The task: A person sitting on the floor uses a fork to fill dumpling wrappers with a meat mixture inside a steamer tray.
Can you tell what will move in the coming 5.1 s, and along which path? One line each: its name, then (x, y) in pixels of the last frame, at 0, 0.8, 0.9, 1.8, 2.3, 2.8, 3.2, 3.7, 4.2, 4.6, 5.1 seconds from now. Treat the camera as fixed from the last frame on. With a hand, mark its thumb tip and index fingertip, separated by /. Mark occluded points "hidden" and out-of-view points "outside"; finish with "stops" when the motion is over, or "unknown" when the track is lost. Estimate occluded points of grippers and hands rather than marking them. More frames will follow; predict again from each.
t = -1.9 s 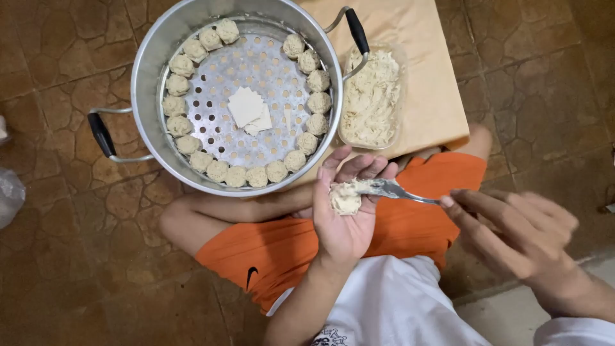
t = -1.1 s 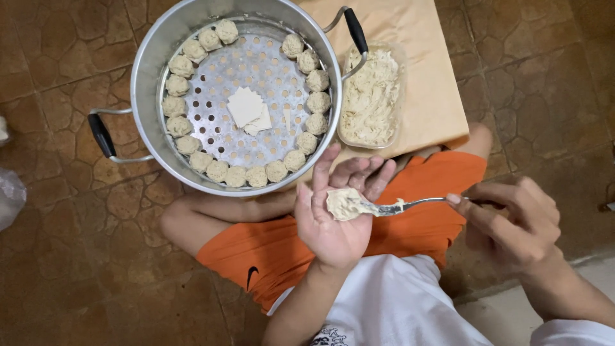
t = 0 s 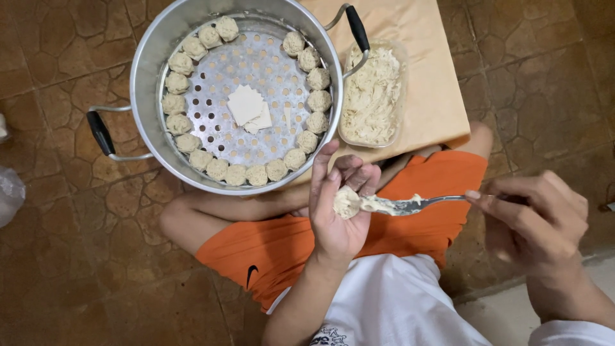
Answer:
metal fork: (440, 199) (431, 199) (428, 198) (427, 196) (417, 197) (424, 193) (413, 192) (474, 110) (401, 75) (399, 67) (390, 67)
dumpling with pale filling: (347, 202) (343, 203) (344, 201) (342, 200) (346, 194) (335, 186) (338, 183) (337, 186) (347, 180) (346, 176) (348, 174)
left hand: (336, 173)/(333, 142) (322, 178)/(331, 134) (330, 181)/(338, 127) (338, 170)/(338, 127) (332, 156)/(360, 135) (304, 152)/(327, 133) (310, 147)/(332, 130) (318, 154)/(338, 138) (335, 153)/(356, 143) (335, 150)/(359, 139) (337, 150)/(360, 135)
right hand: (485, 191)/(478, 200) (473, 199)/(457, 197) (472, 190)/(457, 196) (474, 189)/(453, 192) (455, 195)/(447, 197) (462, 196)/(455, 191) (453, 204)/(440, 192) (516, 113)/(515, 117) (410, 65)/(426, 71) (405, 61)/(420, 66) (406, 61)/(412, 67)

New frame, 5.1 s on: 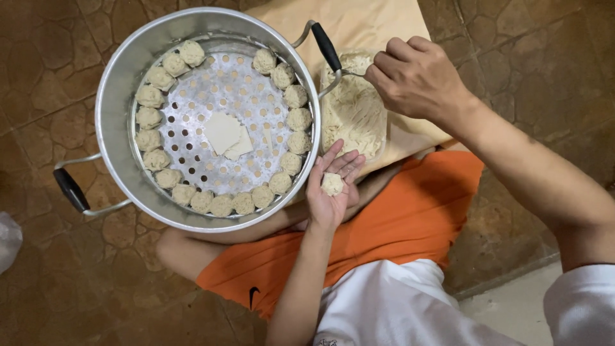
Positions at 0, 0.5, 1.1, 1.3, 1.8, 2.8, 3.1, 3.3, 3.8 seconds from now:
metal fork: (361, 75) (362, 81) (391, 67) (404, 58) (405, 55) (391, 55) (391, 56) (388, 55) (424, 57)
right hand: (378, 67)/(384, 73) (371, 71)/(389, 76) (399, 45)/(423, 60) (424, 38)/(431, 55) (416, 39)/(435, 41) (404, 50)/(416, 43) (404, 53)/(415, 47) (402, 54)/(409, 49) (437, 51)/(457, 54)

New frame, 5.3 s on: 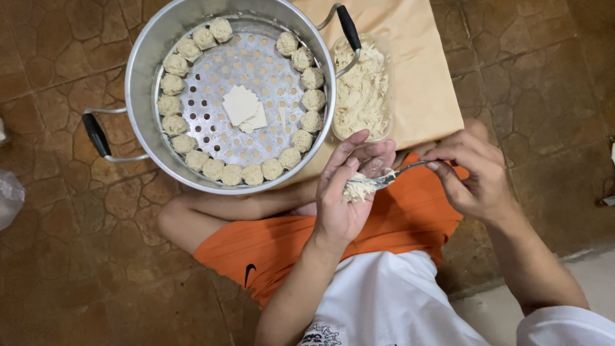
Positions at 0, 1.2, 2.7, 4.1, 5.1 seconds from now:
metal fork: (408, 167) (403, 169) (414, 174) (419, 178) (419, 168)
dumpling with pale filling: (356, 188) (347, 187) (344, 188) (344, 195) (348, 194)
left hand: (357, 164)/(365, 133) (333, 157)/(355, 135) (334, 160)/(339, 131) (345, 176)/(339, 143) (334, 166)/(354, 139)
right hand: (430, 164)/(426, 157) (432, 173)/(423, 170) (453, 165)/(450, 169) (459, 168)/(451, 168) (471, 165)/(451, 154)

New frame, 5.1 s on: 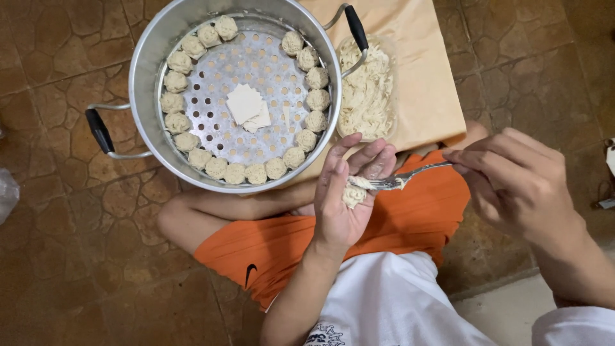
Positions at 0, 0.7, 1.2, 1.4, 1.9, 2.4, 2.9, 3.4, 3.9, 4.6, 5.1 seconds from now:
metal fork: (425, 168) (445, 181) (430, 178) (427, 172) (451, 169) (427, 175) (429, 184) (424, 190) (428, 193) (416, 196) (417, 189)
dumpling with pale filling: (354, 193) (347, 188) (353, 185) (360, 186) (345, 183) (355, 184) (352, 186) (352, 192) (348, 189) stops
left hand: (340, 165)/(360, 138) (317, 161)/(347, 139) (321, 154)/(355, 129) (342, 159)/(367, 135) (330, 157)/(346, 138) (310, 163)/(355, 133) (319, 162)/(351, 141) (319, 151)/(352, 130) (307, 160)/(350, 145) (316, 159)/(342, 141) (320, 160)/(338, 137)
right hand: (476, 165)/(457, 155) (504, 188)/(476, 168) (467, 174)/(451, 173) (467, 172)/(449, 165) (496, 165)/(483, 162) (467, 180)/(450, 172) (470, 186)/(449, 179) (466, 184)/(448, 183) (472, 191)/(452, 188) (462, 193)/(436, 188) (461, 188)/(444, 182)

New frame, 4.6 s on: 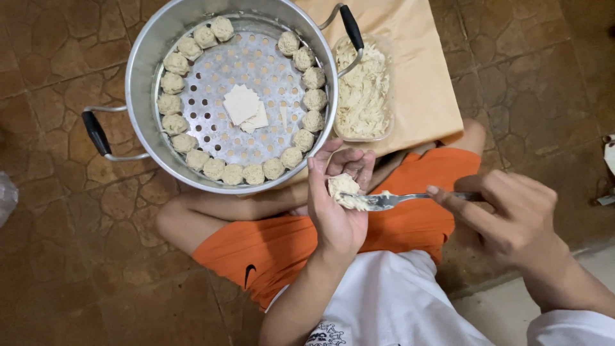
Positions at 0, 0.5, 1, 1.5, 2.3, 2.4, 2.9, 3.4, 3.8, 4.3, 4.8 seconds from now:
metal fork: (413, 196) (415, 188) (458, 146) (420, 74) (393, 50) (391, 50) (390, 56) (397, 67) (411, 76) (407, 172) (405, 172)
dumpling with pale filling: (344, 189) (343, 189) (337, 182) (347, 175) (343, 169) (344, 168) (344, 168) (346, 168) (348, 170) (354, 174) (351, 184)
left hand: (312, 159)/(338, 141) (316, 161)/(334, 137) (302, 161)/(333, 141) (334, 152)/(355, 140) (334, 147)/(359, 135) (334, 146)/(359, 134) (335, 146)/(360, 131) (336, 144)/(361, 129) (337, 145)/(362, 129) (327, 145)/(362, 123) (336, 155)/(358, 131)
right hand: (459, 193)/(433, 188) (458, 187)/(442, 182) (501, 151)/(491, 148) (431, 62)/(447, 71) (403, 38)/(419, 45) (401, 38)/(416, 44) (405, 45)/(413, 40) (403, 56)/(420, 63) (429, 71)/(437, 68) (446, 183)/(430, 173) (441, 172)/(427, 172)

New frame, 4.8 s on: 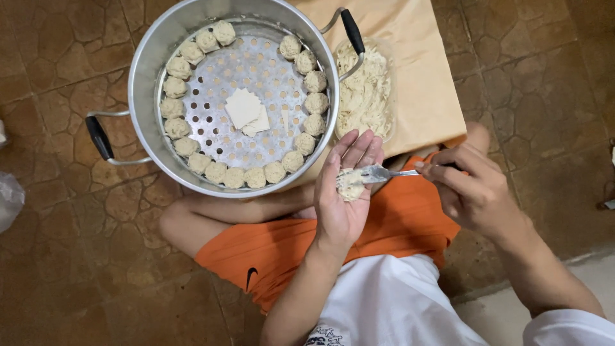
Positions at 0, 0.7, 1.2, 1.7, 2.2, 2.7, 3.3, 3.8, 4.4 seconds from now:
metal fork: (404, 173) (406, 178) (405, 180) (405, 184) (414, 182) (408, 190) stops
dumpling with pale filling: (350, 185) (351, 194) (342, 191) (337, 193) (343, 199) (337, 194) (346, 198) (331, 193) (336, 189)
left hand: (335, 156)/(356, 133) (347, 175)/(342, 148) (324, 171)/(346, 147) (320, 172)/(333, 151) (331, 184)/(360, 125) (321, 163)/(323, 137) (341, 172)/(332, 138) (299, 161)/(325, 122) (325, 161)/(330, 135)
right hand: (439, 172)/(425, 173) (436, 178)/(435, 173) (437, 181)/(427, 174) (437, 189)/(428, 179) (452, 174)/(441, 173) (444, 190)/(438, 185) (444, 187)/(444, 191) (441, 181)/(442, 188) (445, 181)/(448, 191)

